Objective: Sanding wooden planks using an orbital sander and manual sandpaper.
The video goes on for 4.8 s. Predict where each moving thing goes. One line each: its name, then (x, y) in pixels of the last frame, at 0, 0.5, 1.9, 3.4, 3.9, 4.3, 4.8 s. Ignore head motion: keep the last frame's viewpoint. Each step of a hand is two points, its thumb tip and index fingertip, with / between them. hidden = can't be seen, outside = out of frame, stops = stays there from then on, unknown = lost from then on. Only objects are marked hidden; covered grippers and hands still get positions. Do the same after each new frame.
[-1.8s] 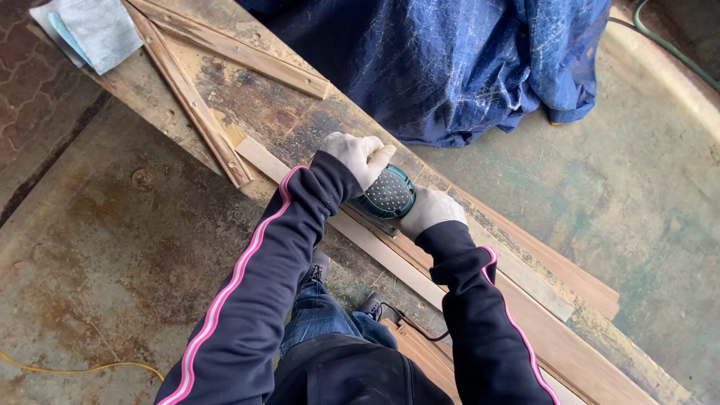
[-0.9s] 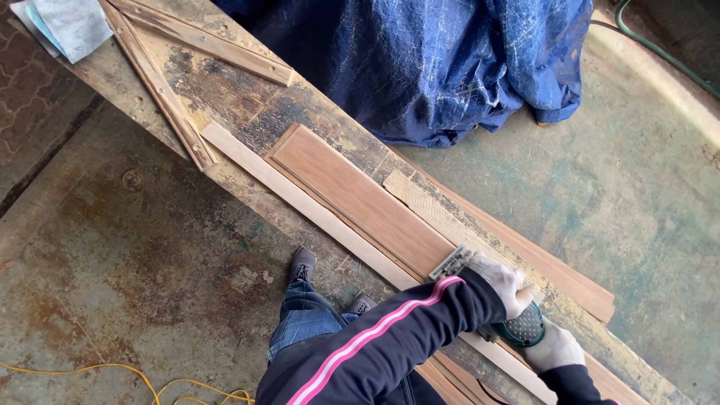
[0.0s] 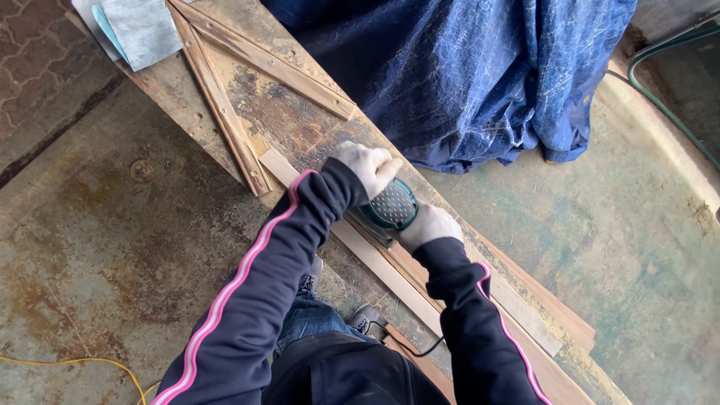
teal orbital sander: (388, 205) (401, 205) (545, 345) (413, 208) (449, 251) (540, 328) (570, 388)
left hand: (398, 161)/(385, 166) (415, 160)/(397, 168) (577, 330)/(553, 315) (433, 172)/(431, 170) (468, 208)/(466, 205) (436, 236)/(445, 205) (379, 208)/(384, 172)
right hand: (386, 228)/(409, 220) (398, 231)/(423, 221) (531, 360)/(550, 358) (416, 235)/(423, 230) (451, 278)/(451, 270) (535, 357)/(540, 357) outside

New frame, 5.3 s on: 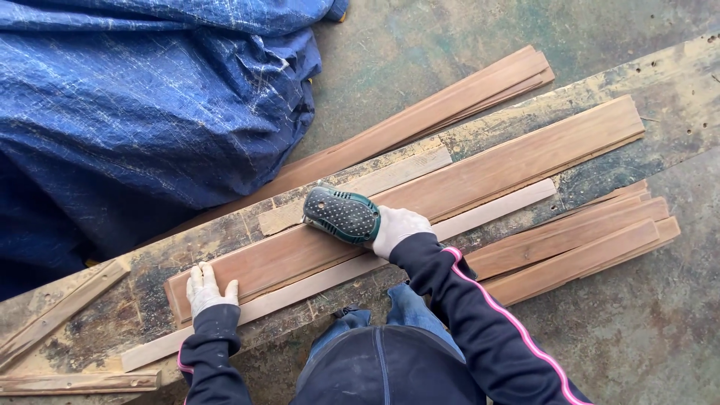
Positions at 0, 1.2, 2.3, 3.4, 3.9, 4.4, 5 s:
teal orbital sander: (343, 215) (426, 183) (425, 192) (403, 198) (372, 222) (372, 216) (470, 171)
left hand: (235, 283)/(202, 262) (439, 143)/(416, 153) (426, 153)/(407, 166) (381, 168)/(381, 176) (344, 197)/(348, 197) (344, 191)/(349, 192) (447, 143)/(444, 153)
right hand: (374, 233)/(378, 221) (424, 201)/(437, 192) (434, 205)/(438, 192) (428, 201)/(425, 194) (400, 220)/(397, 213) (404, 219)/(402, 213) (485, 175)/(476, 163)

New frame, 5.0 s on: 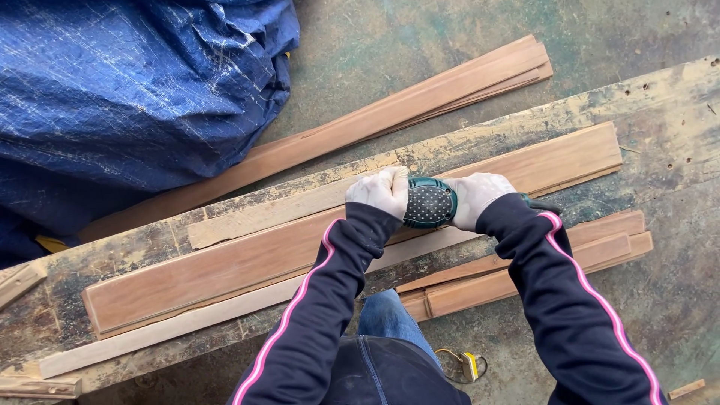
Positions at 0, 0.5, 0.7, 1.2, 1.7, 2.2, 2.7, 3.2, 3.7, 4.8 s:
teal orbital sander: (429, 202) (396, 224) (353, 235) (235, 271) (126, 311) (121, 315) (254, 251) (448, 180) (429, 195) (409, 216)
left hand: (404, 171)/(402, 179) (365, 194)/(367, 197) (317, 206)/(324, 209) (193, 246)/(208, 242) (78, 291)/(103, 282) (83, 284)/(107, 275) (185, 260)/(179, 241) (238, 283)/(211, 266) (235, 293)/(208, 279) (215, 300)/(199, 284)
right hand: (446, 209)/(440, 192) (411, 232)/(409, 217) (373, 243)/(375, 227) (258, 277)/(266, 265) (158, 313)/(168, 300) (153, 323)/(164, 310) (290, 266)/(298, 257) (465, 204)/(485, 188) (462, 202)/(468, 189) (444, 225)/(449, 207)

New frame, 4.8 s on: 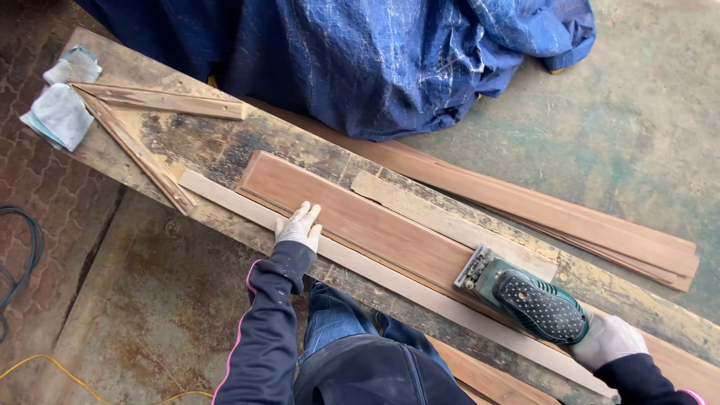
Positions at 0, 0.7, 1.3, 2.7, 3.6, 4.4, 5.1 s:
teal orbital sander: (526, 299) (323, 195) (300, 183) (285, 199) (442, 395) outside outside
wide reddish wooden plank: (448, 264) (448, 264) (448, 264) (448, 264) (448, 264) (412, 242) (405, 260)
left hand: (318, 229)/(314, 206) (200, 160)/(205, 148) (311, 140)/(306, 154) (279, 161)/(280, 174) (292, 173)/(298, 139) (261, 149)/(261, 143) (184, 157)/(167, 123)
right hand: (562, 333)/(571, 322) (336, 219)/(354, 217) (295, 197)/(315, 200) (298, 220)/(310, 217) outside outside unknown

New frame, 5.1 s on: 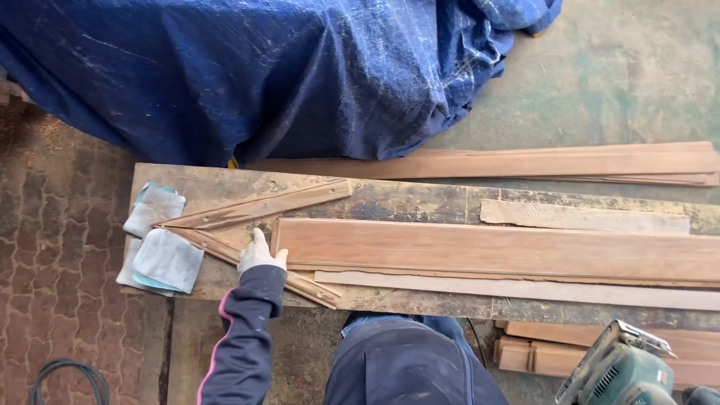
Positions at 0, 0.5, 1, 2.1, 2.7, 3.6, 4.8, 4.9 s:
teal orbital sander: outside (661, 388) outside outside outside (686, 264) (529, 255) (511, 255)
wide reddish wooden plank: (518, 253) (476, 231) (471, 227) stops
left hand: (290, 250)/(258, 224) (296, 244)/(279, 216) (533, 240)/(539, 218) outside outside/(715, 257) (704, 238)/(674, 248) (524, 219)/(503, 232) (505, 219)/(486, 233)

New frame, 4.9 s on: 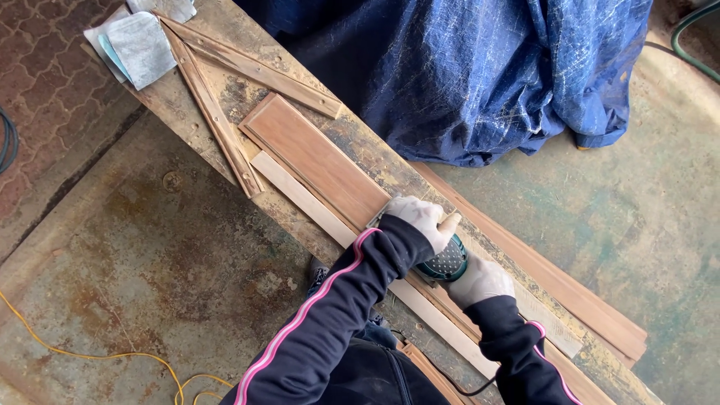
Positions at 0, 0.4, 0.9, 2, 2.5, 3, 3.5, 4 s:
teal orbital sander: (439, 254) (395, 215) (345, 164) (366, 185) (447, 269) (537, 369) (548, 383) (499, 347)
left hand: (457, 215)/(434, 221) (409, 169)/(386, 182) (357, 113)/(337, 131) (384, 134)/(360, 145) (476, 230)/(451, 227) (576, 348)/(542, 340) (581, 369)/(550, 360) (527, 322)/(501, 315)
right hand: (441, 275)/(457, 265) (394, 234)/(413, 222) (343, 185)/(372, 177) (359, 204)/(389, 182) (437, 286)/(462, 277) (528, 383)/(551, 381) outside/(563, 396) (502, 365)/(518, 353)

